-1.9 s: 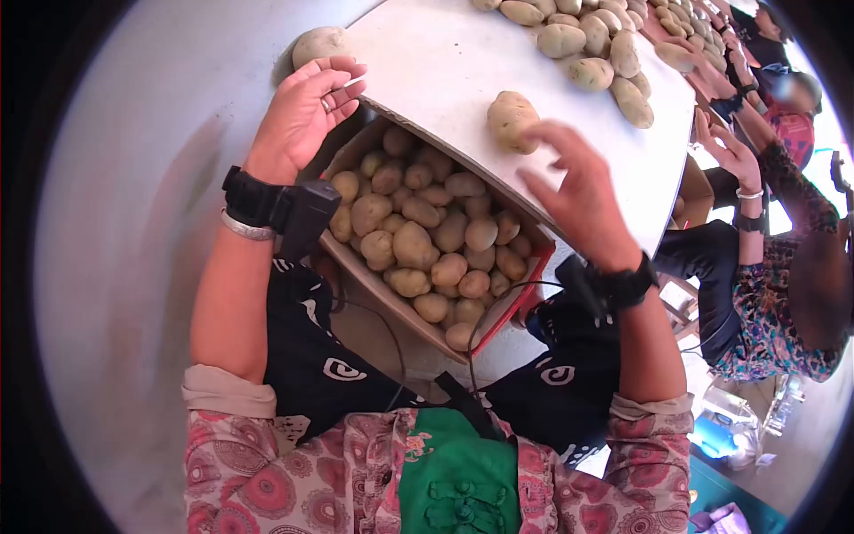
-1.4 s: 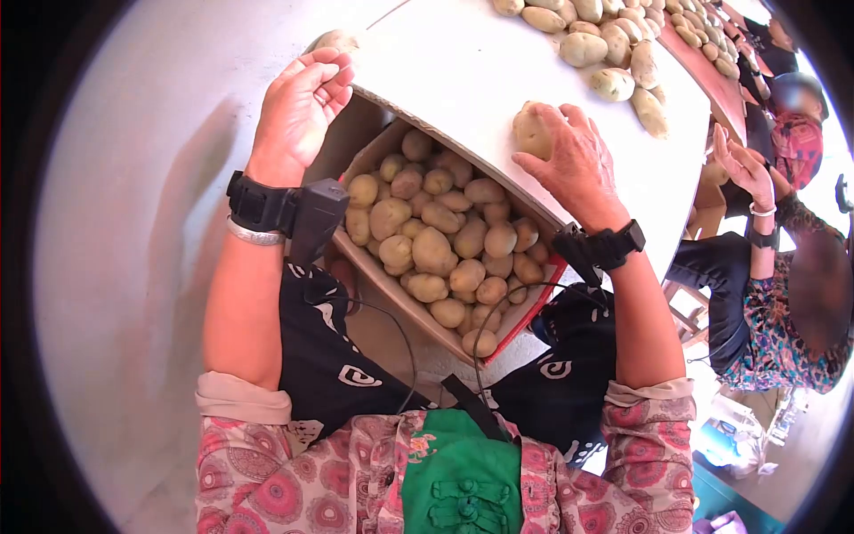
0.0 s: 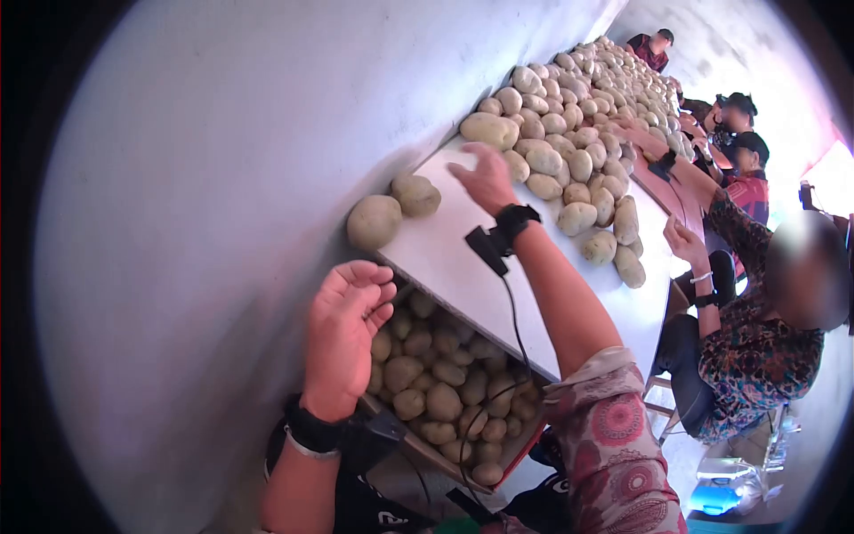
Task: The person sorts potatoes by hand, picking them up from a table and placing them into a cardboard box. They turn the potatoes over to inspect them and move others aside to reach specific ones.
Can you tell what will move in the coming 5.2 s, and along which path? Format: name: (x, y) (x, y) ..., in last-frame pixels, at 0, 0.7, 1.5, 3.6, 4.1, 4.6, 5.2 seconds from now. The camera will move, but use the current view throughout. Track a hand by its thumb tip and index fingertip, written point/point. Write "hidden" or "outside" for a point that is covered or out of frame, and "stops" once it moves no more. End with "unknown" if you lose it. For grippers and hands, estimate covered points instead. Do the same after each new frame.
small oval tan potato: hidden (503, 185) (566, 329) (608, 326) (620, 329) (554, 314) (591, 293)
left hand: (371, 287)/(371, 267) (419, 294)/(420, 280) (473, 309)/(475, 296) unknown
right hand: (448, 165)/(466, 147) (498, 200)/(515, 176) (564, 349)/(579, 325) (600, 337)/(615, 309) (607, 339)/(624, 311) (550, 330)/(565, 285) (586, 302)/(601, 271)

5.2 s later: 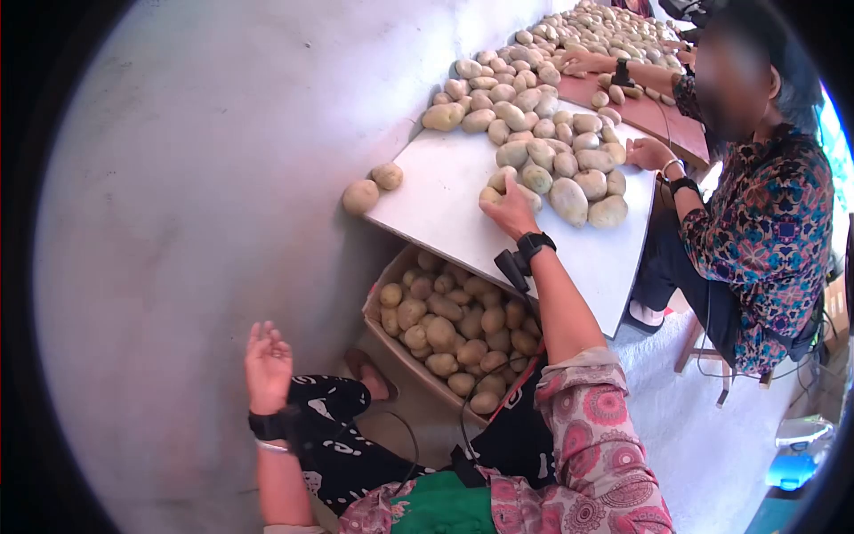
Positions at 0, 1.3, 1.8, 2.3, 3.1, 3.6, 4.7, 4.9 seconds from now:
small oval tan potato: (491, 198) (660, 314) (667, 310) (618, 298) (587, 268) (574, 283) hidden hidden
left hand: (265, 339)/(256, 322) (245, 316)/(242, 303) (287, 294)/(287, 291) (301, 309)/(302, 303) (348, 290)/(350, 280) (329, 242)/(331, 234) (304, 222)/(308, 215) (310, 230)/(312, 224)
right hand: (482, 203)/(500, 181) (660, 313)/(656, 282) (684, 298)/(671, 281) (632, 284)/(619, 273) (597, 267)/(589, 246) (569, 280)/(576, 262) (498, 263)/(506, 241) (492, 204)/(500, 178)

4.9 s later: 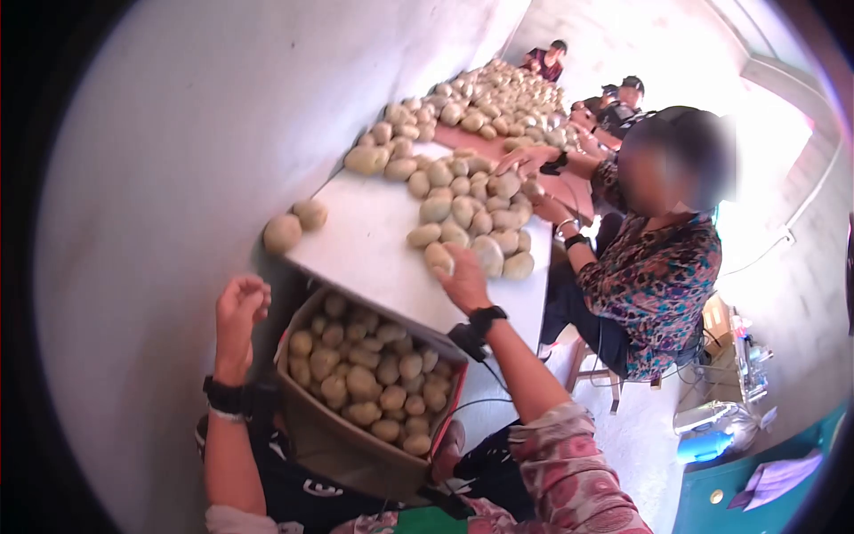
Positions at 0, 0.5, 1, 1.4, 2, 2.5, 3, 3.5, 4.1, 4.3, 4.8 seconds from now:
oblong tan potato: (439, 260) (438, 275) (428, 389) (336, 386) hidden hidden hidden hidden hidden hidden hidden
pale oval potato: (423, 236) (423, 236) (423, 236) (423, 236) (423, 236) (414, 234) (408, 291) (396, 364) hidden hidden hidden
left hand: (256, 291)/(258, 283) (238, 281)/(241, 275) (249, 284)/(249, 274) (227, 274)/(230, 266) (236, 269)/(240, 260) (239, 255)/(241, 248) (241, 254)/(246, 247) (235, 280)/(238, 271) (265, 309)/(266, 300) (288, 306)/(289, 298) (320, 302)/(322, 293)
right hand: (436, 269)/(446, 245) (437, 293)/(443, 270) (433, 383)/(431, 380) (342, 384)/(347, 375) (417, 265)/(419, 234) (426, 238)/(418, 226) (413, 301)/(412, 281) (400, 383)/(392, 358) (475, 284)/(485, 261) (485, 266)/(497, 245) (465, 267)/(475, 241)

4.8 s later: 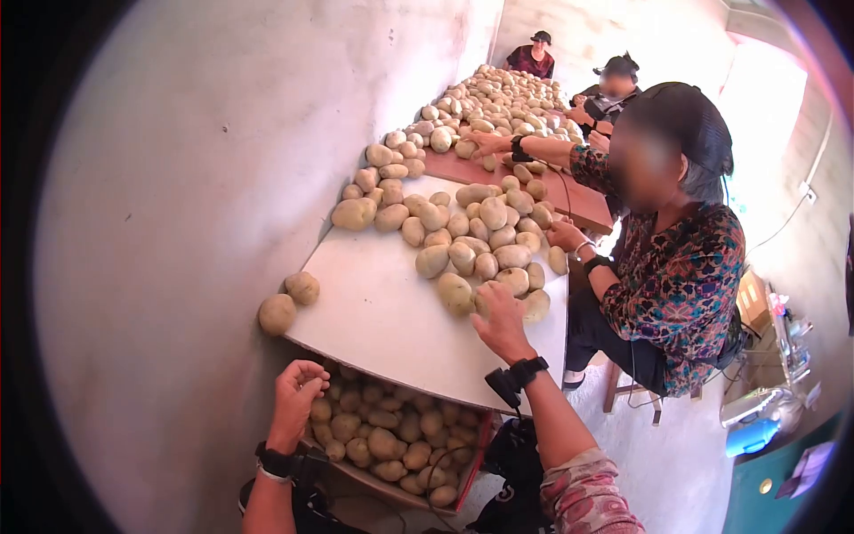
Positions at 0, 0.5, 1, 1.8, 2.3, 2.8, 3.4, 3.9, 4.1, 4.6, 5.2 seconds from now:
greenish oblong potato: (454, 294) (453, 289) (442, 296) (401, 302) (321, 262) stops
large pale oblong potato: (486, 302) (500, 304) (500, 304) (500, 304) (500, 304) (490, 298) (485, 301) (488, 314) (477, 318) (437, 323) (336, 316)
left hand: (320, 380)/(321, 371) (302, 382)/(303, 374) (293, 380)/(295, 372) (291, 381)/(293, 374) (285, 382)/(286, 374) (307, 374)/(308, 365) (315, 367)/(316, 358) (323, 365)/(324, 357) (332, 368)/(333, 362) (327, 367)/(329, 360) (314, 370)/(316, 362)
right hand: (474, 320)/(480, 290) (457, 311)/(462, 276) (448, 296)/(460, 282) (402, 321)/(408, 294) (329, 273)/(330, 256) (484, 303)/(490, 277) (478, 290)/(489, 271) (484, 307)/(497, 290) (471, 308)/(486, 293) (433, 336)/(426, 308) (333, 334)/(342, 304)

